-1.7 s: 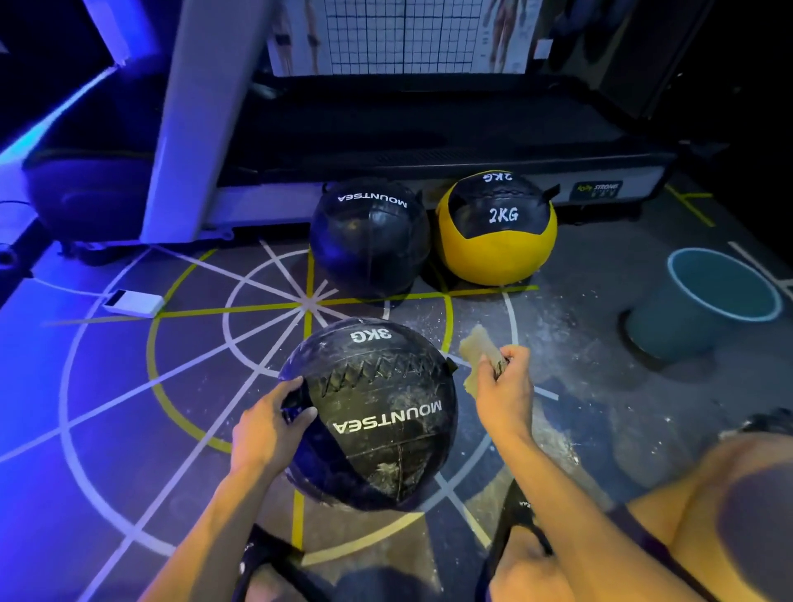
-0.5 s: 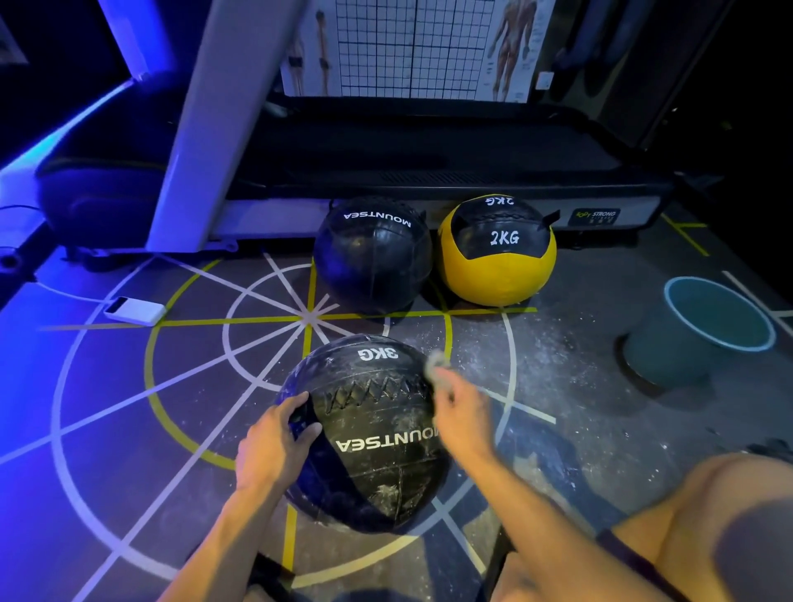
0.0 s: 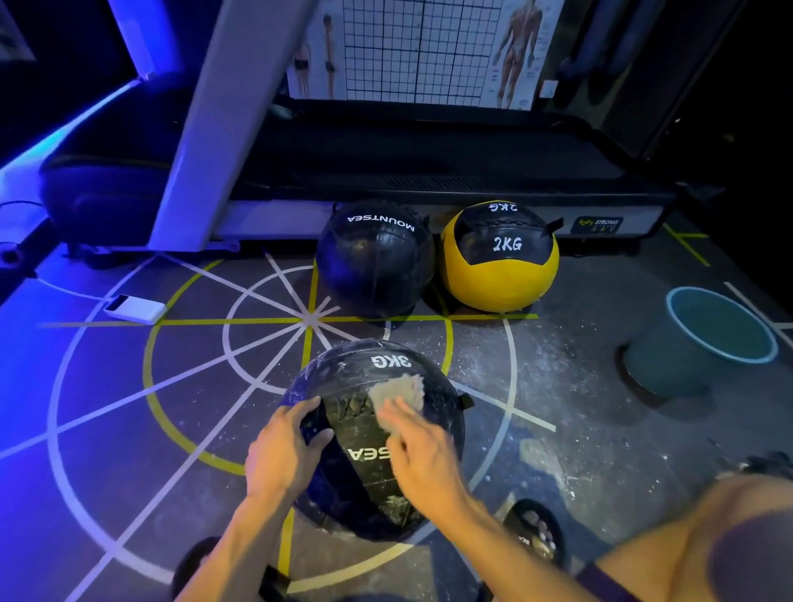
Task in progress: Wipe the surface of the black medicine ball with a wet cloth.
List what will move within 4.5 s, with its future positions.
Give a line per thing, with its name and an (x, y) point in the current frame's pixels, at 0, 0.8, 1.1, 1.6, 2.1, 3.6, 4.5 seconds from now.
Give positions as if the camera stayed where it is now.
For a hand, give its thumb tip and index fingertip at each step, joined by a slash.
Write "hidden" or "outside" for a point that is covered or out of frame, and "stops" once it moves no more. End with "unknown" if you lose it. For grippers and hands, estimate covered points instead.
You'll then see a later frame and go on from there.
small grey cloth: (396, 397) (438, 382) (398, 391) (458, 378) (416, 392) (434, 383) (480, 384)
left hand: (330, 424)/(314, 393) (346, 428)/(330, 394) (355, 426)/(339, 393) (357, 433)/(340, 399) (357, 431)/(341, 398) stops
right hand: (393, 428)/(379, 404) (445, 398)/(433, 380) (416, 413)/(401, 390) (486, 364)/(471, 356) (410, 401)/(409, 372) (426, 388)/(433, 379) (476, 389)/(480, 373)

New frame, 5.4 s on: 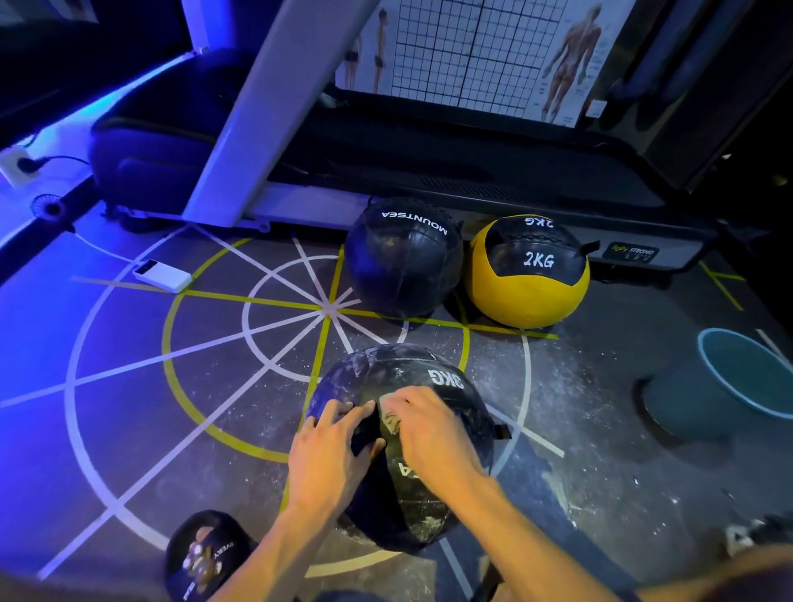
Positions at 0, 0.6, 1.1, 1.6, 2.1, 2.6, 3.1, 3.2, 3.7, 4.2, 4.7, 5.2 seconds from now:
black 3KG medicine ball: (399, 446) (406, 446) (409, 446) (413, 445) (410, 447) (419, 451) (420, 448) stops
small grey cloth: (390, 420) (463, 383) (454, 386) (388, 412) (391, 408) (426, 377) (402, 404) (395, 419) (393, 430) (393, 465) (396, 477) (433, 448)
left hand: (382, 437)/(371, 401) (398, 439)/(384, 400) (396, 438)/(384, 404) (379, 431)/(381, 407) (375, 430)/(376, 409) (396, 446)/(377, 395) (409, 447)/(378, 382) (412, 451)/(374, 379) (377, 451)/(372, 376) (350, 448)/(374, 379) (376, 419)/(386, 381) (384, 428)/(395, 398)
right hand: (407, 416)/(383, 408) (474, 386)/(458, 375) (464, 392)/(447, 377) (405, 416)/(383, 411) (403, 415)/(380, 405) (441, 379)/(429, 362) (413, 397)/(393, 398) (407, 422)/(393, 425) (411, 434)/(395, 445) (410, 459)/(385, 459) (408, 503)/(394, 477) (435, 449)/(430, 440)

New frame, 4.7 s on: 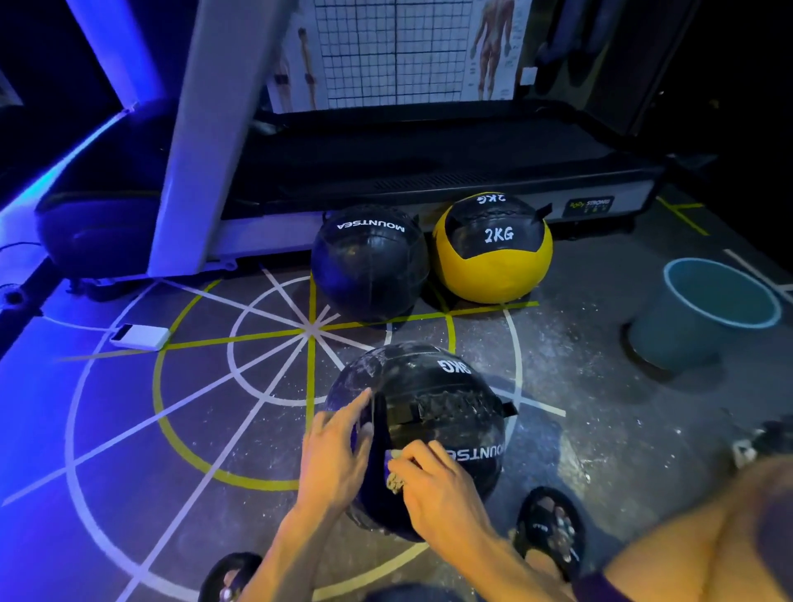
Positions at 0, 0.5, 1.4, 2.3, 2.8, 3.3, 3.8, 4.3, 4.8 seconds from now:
black 3KG medicine ball: (415, 441) (412, 437) (395, 446) (395, 444) (396, 446) (397, 448) stops
small grey cloth: (394, 475) (423, 439) (489, 416) (452, 426) (445, 432) (463, 445) (448, 428) (467, 459) (462, 449)
left hand: (364, 425)/(366, 386) (374, 432)/(379, 400) (343, 455)/(344, 422) (345, 456)/(347, 422) (347, 458)/(348, 425) (351, 463)/(349, 434) (351, 464)/(349, 437) (384, 444)/(381, 406) (406, 453)/(394, 413)
right hand: (410, 497)/(391, 475) (424, 440)/(418, 432) (490, 416)/(490, 411) (453, 427)/(444, 413) (443, 428)/(446, 423) (456, 430)/(466, 446) (447, 415)/(454, 431) (460, 447)/(468, 456) (463, 451)/(471, 444)

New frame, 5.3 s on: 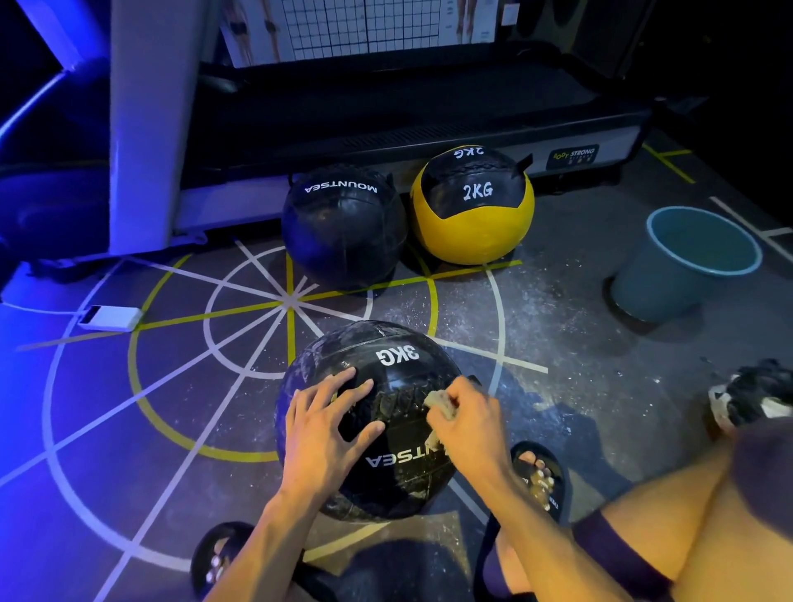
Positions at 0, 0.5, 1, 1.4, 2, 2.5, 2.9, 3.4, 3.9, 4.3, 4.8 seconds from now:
black 3KG medicine ball: (372, 420) (369, 420) (369, 419) (370, 420) (367, 416) (358, 414) (352, 419) (343, 429) stops
small grey cloth: (437, 408) (427, 414) (471, 399) (468, 414) (474, 383) (446, 397) (450, 396) (387, 392) (403, 380) (355, 419) (414, 373)
left hand: (380, 418)/(370, 381) (379, 419)/(369, 382) (379, 417)/(368, 380) (379, 419)/(369, 381) (367, 413)/(356, 375) (344, 407)/(334, 372) (325, 421)/(315, 385) (312, 451)/(302, 416) (313, 459)/(304, 423) (314, 458)/(303, 422) (344, 433)/(328, 384)
right hand: (435, 409)/(444, 412) (434, 414)/(442, 417) (468, 396)/(473, 399) (465, 407)/(466, 417) (475, 388)/(471, 382) (445, 408)/(444, 396) (447, 400)/(443, 392) (385, 391)/(376, 389) (409, 373)/(400, 373) (373, 427)/(359, 425) (413, 379)/(404, 369)

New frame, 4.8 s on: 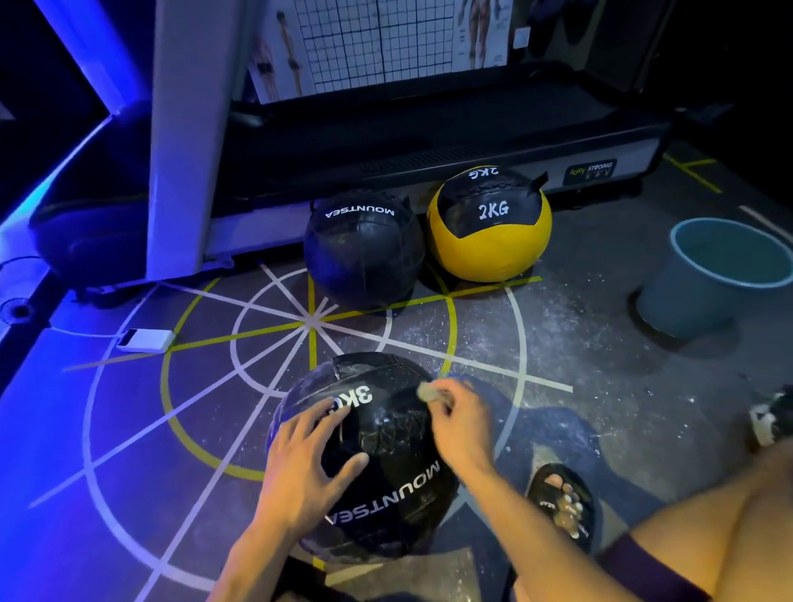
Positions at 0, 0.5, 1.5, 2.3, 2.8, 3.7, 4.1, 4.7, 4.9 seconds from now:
black 3KG medicine ball: (364, 456) (364, 464) (373, 469) (388, 462) (391, 459) stops
small grey cloth: (432, 393) (385, 424) (363, 422) (393, 384) (364, 386) (355, 402) (336, 428) (336, 430) (374, 360)
left hand: (364, 453)/(348, 405) (367, 476)/(349, 427) (374, 487)/(352, 447) (390, 487)/(378, 435) (371, 474)/(380, 430) (379, 469)/(389, 447) (381, 462)/(395, 446) (378, 459)/(395, 456) (382, 469)/(388, 450)
right hand: (432, 399)/(423, 389) (396, 429)/(379, 429) (374, 422)/(358, 423) (396, 386)/(383, 386) (366, 387)/(356, 382) (361, 396)/(342, 396) (342, 418)/(335, 434) (336, 415)/(328, 425) (368, 359)/(361, 363)

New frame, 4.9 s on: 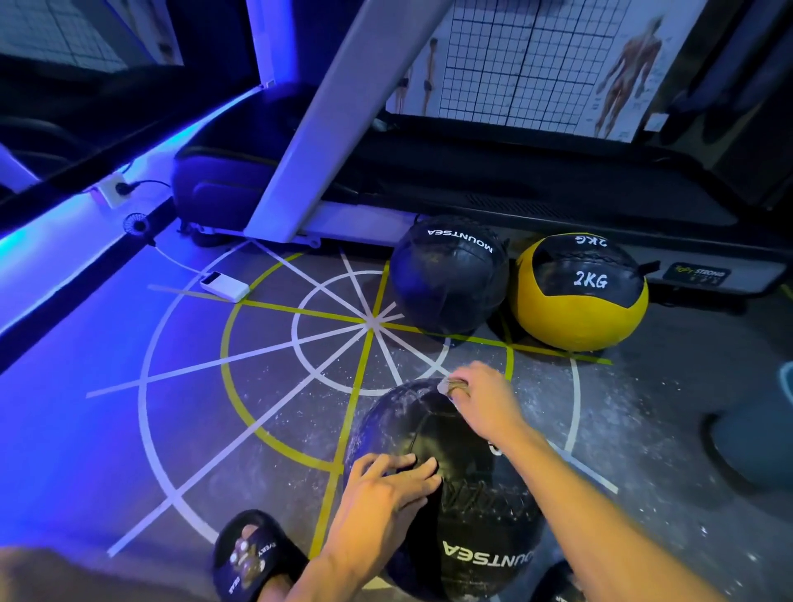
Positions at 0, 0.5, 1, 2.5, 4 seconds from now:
small grey cloth: (451, 387) (461, 409) (520, 439) (398, 413) (451, 380)
left hand: (430, 498)/(439, 480) (430, 487)/(432, 474) (418, 492)/(430, 465) (430, 498)/(437, 474) (474, 496)/(485, 479)
right hand: (445, 384)/(437, 385) (459, 412)/(452, 400) (520, 436)/(512, 432) (409, 414)/(395, 400) (440, 376)/(446, 377)

